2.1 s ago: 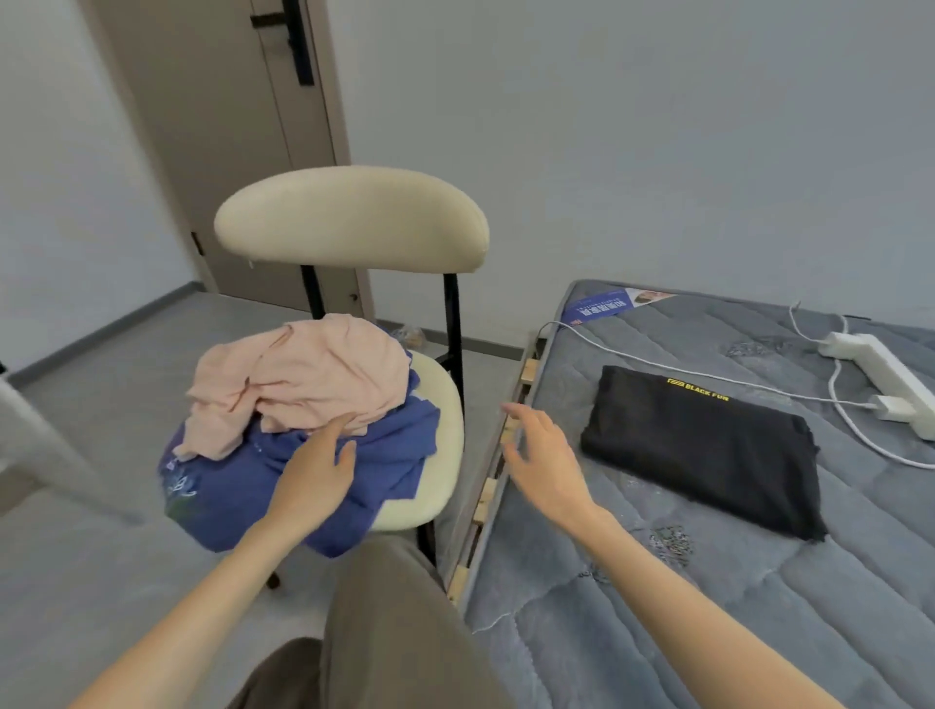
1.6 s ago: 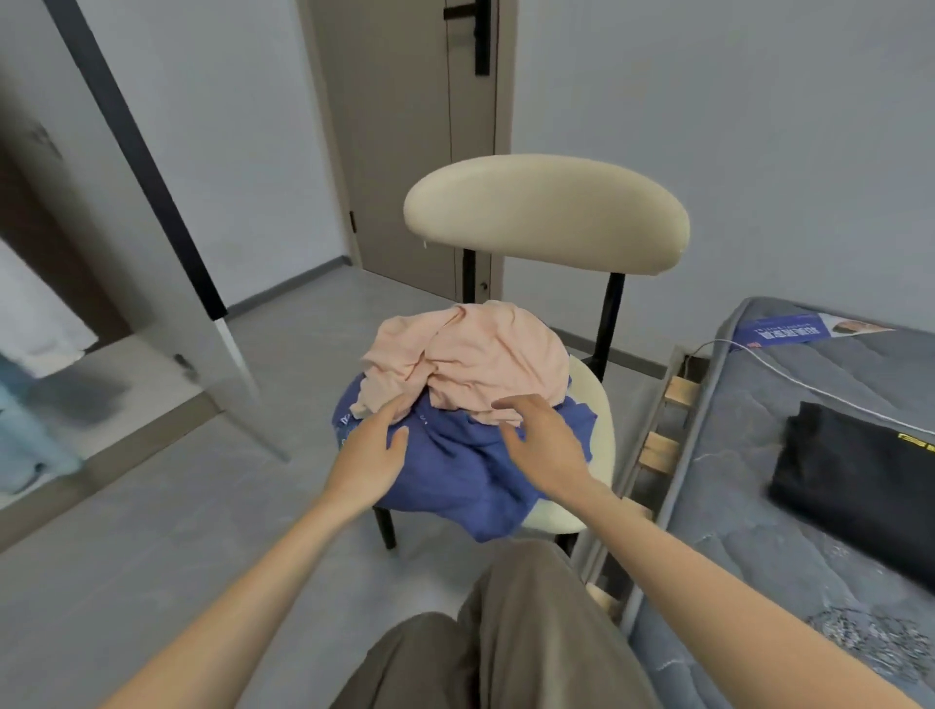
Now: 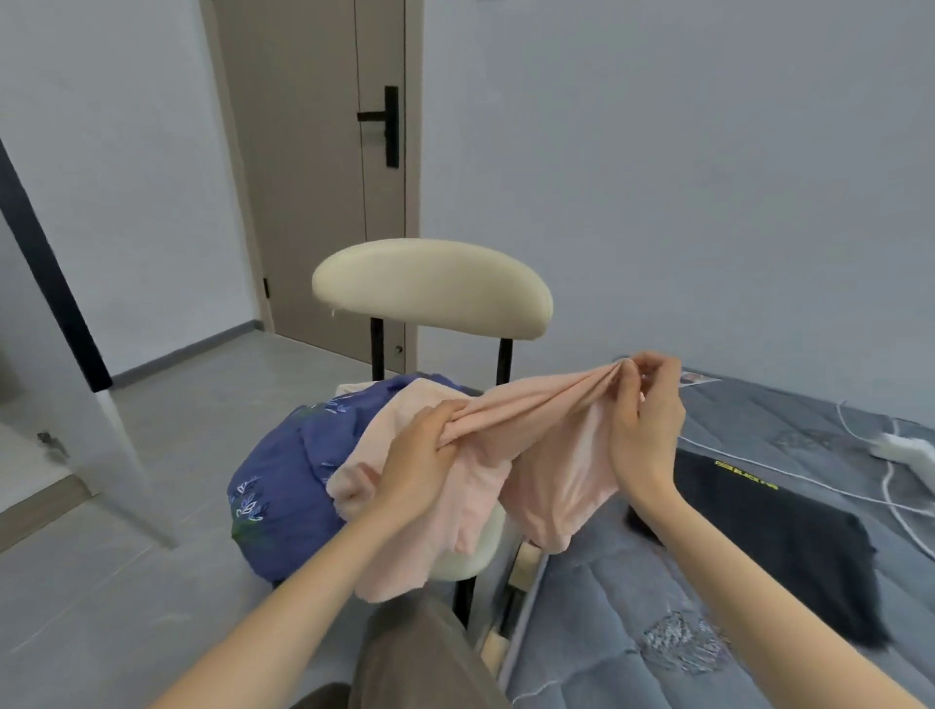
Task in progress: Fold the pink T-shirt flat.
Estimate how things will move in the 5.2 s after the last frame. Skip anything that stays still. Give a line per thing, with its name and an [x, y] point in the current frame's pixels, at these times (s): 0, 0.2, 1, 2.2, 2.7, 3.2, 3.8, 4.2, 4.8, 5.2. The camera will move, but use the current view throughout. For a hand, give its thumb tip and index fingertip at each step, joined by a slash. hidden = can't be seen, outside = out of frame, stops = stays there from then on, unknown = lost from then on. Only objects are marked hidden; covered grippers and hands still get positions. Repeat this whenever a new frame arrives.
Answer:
pink T-shirt: [482, 460] [585, 459] [698, 630] [704, 603] [708, 516] [623, 505] [593, 476] [579, 445] [623, 423] [839, 250]
left hand: [457, 424]/[470, 395] [601, 413]/[605, 392] [625, 628]/[632, 578] [651, 574]/[633, 503] [607, 379]/[634, 387] [646, 345]/[633, 361] [527, 192]/[548, 229] [470, 177]/[490, 221] [456, 100]/[470, 154] outside
right hand: [632, 362]/[628, 364] [803, 353]/[794, 355] outside/[721, 674] [798, 629]/[793, 663] [846, 318]/[866, 366] [778, 416]/[761, 422] [734, 460]/[725, 443] [842, 352]/[799, 360] outside unknown

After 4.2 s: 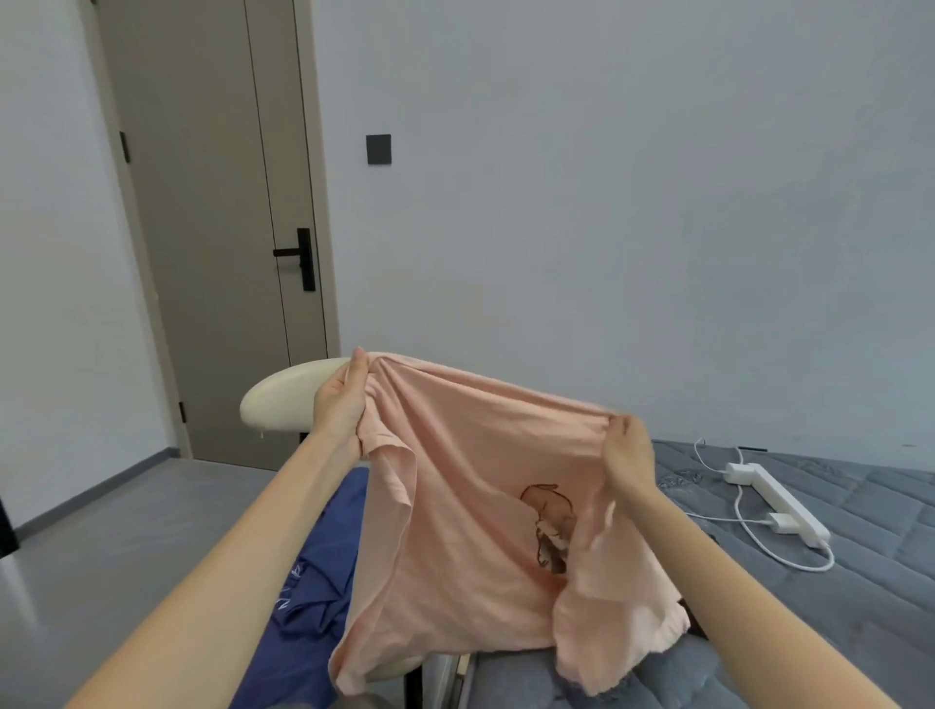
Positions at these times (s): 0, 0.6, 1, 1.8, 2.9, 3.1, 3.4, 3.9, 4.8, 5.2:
pink T-shirt: [489, 519] [515, 494] [631, 340] [635, 628] [627, 661] [624, 658] [627, 659] [625, 652] [625, 680] [627, 696]
left hand: [362, 343]/[378, 370] [344, 310]/[357, 336] [381, 52]/[394, 111] [525, 447]/[520, 469] [580, 629]/[582, 596] [580, 640]/[581, 626] outside [516, 696]/[512, 693] [423, 689]/[441, 702] outside
right hand: [619, 421]/[601, 429] [621, 338]/[638, 339] [836, 27]/[833, 51] [736, 500]/[737, 503] [662, 626]/[655, 587] [646, 626]/[638, 612] outside outside outside outside

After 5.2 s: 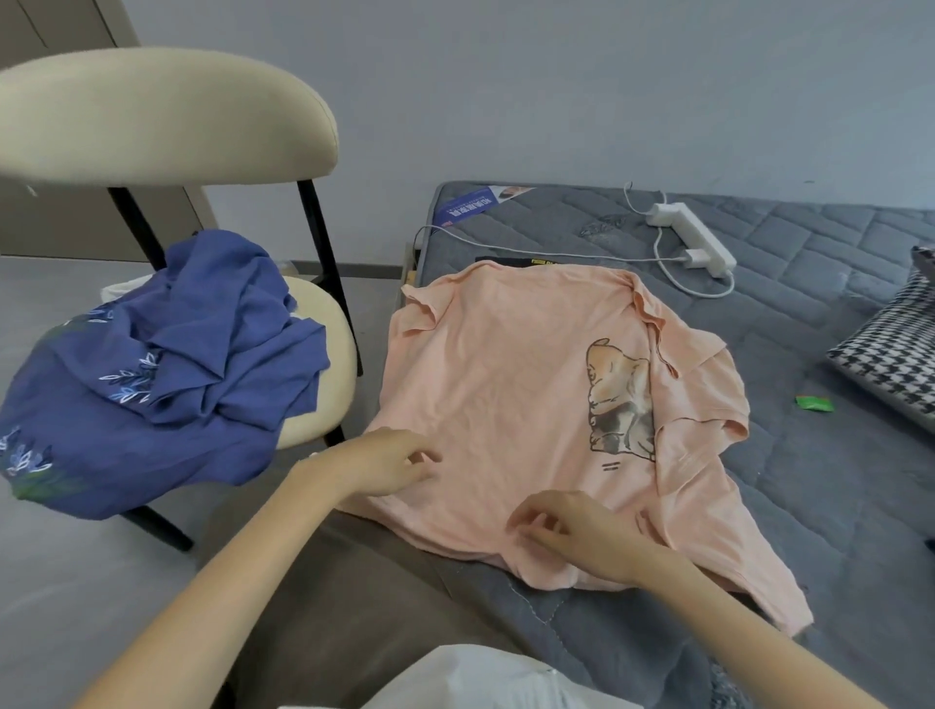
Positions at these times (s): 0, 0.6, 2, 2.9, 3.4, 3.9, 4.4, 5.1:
pink T-shirt: [552, 424] [547, 418] [563, 427] [561, 429] [564, 427] [578, 410] [578, 403] [581, 400]
left hand: [432, 465]/[443, 456] [582, 495]/[579, 446] [601, 581]/[595, 566] [597, 531]/[610, 484] [636, 456]/[645, 411] [649, 446]/[632, 417] [635, 429]/[616, 385] [635, 426]/[617, 385]
right hand: [520, 523]/[507, 525] [659, 523]/[669, 489] outside [820, 460]/[833, 494] [754, 409]/[756, 431] [819, 374]/[827, 375] [737, 382]/[730, 365] [761, 399]/[768, 401]

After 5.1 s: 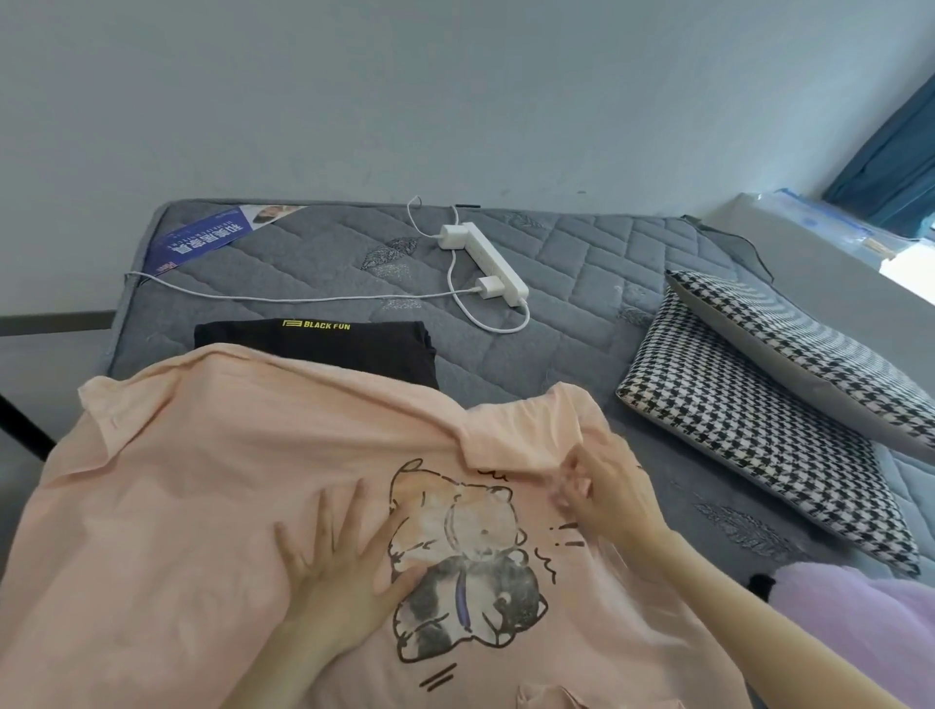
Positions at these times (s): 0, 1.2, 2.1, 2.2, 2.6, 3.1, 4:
pink T-shirt: [358, 534] [350, 531] [342, 592] [341, 603] [338, 617] [338, 631] [346, 626]
left hand: [425, 568]/[404, 497] [419, 563]/[399, 515] [381, 604]/[375, 542] [406, 627]/[408, 568] outside outside outside
right hand: [564, 474]/[571, 475] [483, 385]/[499, 361] [511, 547]/[495, 527] [551, 587]/[521, 579] outside [663, 676]/outside [679, 688]/[714, 615]

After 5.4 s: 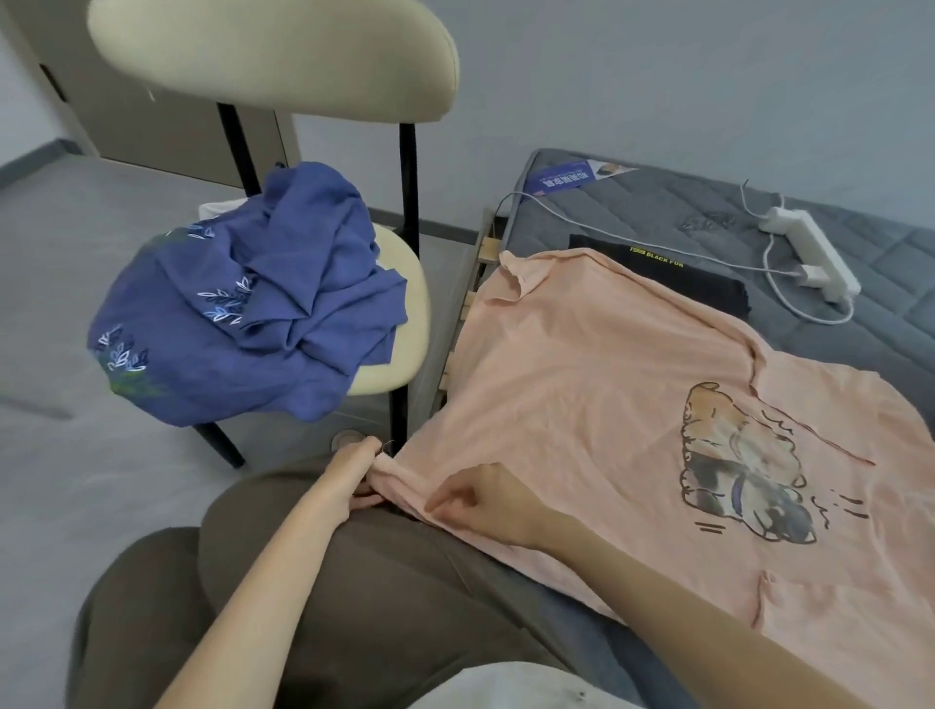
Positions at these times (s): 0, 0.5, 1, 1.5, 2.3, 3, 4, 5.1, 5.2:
pink T-shirt: [657, 453] [641, 442] [609, 437] [608, 429] [597, 413] [597, 421] [747, 503] [754, 509] [750, 514]
left hand: [384, 446]/[386, 452] [381, 473]/[403, 434] [401, 447]/[408, 421] [429, 424]/[426, 424] [431, 419]/[427, 438] [438, 415]/[438, 401] [744, 551]/[762, 537] [652, 436]/[650, 405] [648, 451]/[649, 404]
right hand: [439, 508]/[427, 509] [469, 430]/[451, 417] [512, 306]/[504, 279] [512, 286]/[513, 273] [496, 308]/[467, 304] [511, 295]/[503, 285] [804, 387]/[755, 362] [728, 388]/[733, 353] [706, 405]/[713, 372]

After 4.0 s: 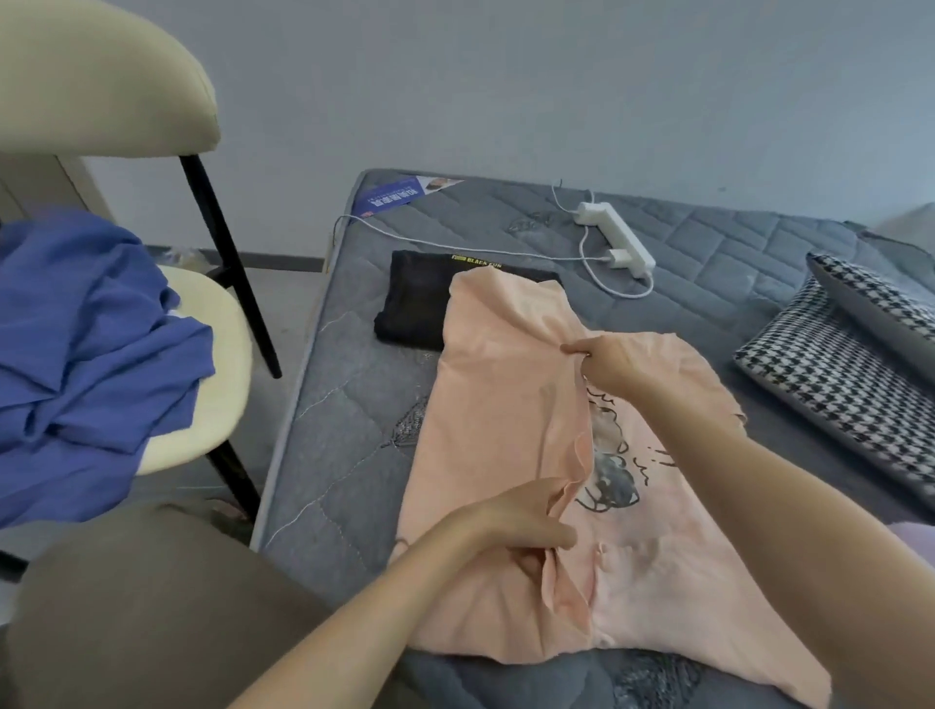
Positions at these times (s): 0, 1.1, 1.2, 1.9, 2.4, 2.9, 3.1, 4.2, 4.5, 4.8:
pink T-shirt: [570, 482] [582, 485] [581, 491] [566, 456] [561, 429] [562, 430] [563, 435] [576, 474] [640, 496] [707, 483]
left hand: [560, 534]/[575, 515] [479, 438]/[475, 407] [477, 455]/[474, 407] [455, 411]/[451, 372] [478, 318]/[468, 332] [461, 318]/[461, 317] [465, 356]/[461, 356] [452, 477]/[450, 469] [561, 443]/[556, 429] [755, 469]/[752, 449]
right hand: [604, 361]/[567, 345] [544, 375]/[544, 341] [531, 395]/[535, 362] [557, 298]/[553, 285] [547, 316]/[572, 322] [575, 306]/[574, 288] [551, 324]/[545, 314] [489, 350]/[475, 354] [564, 317]/[554, 311] [715, 329]/[700, 321]

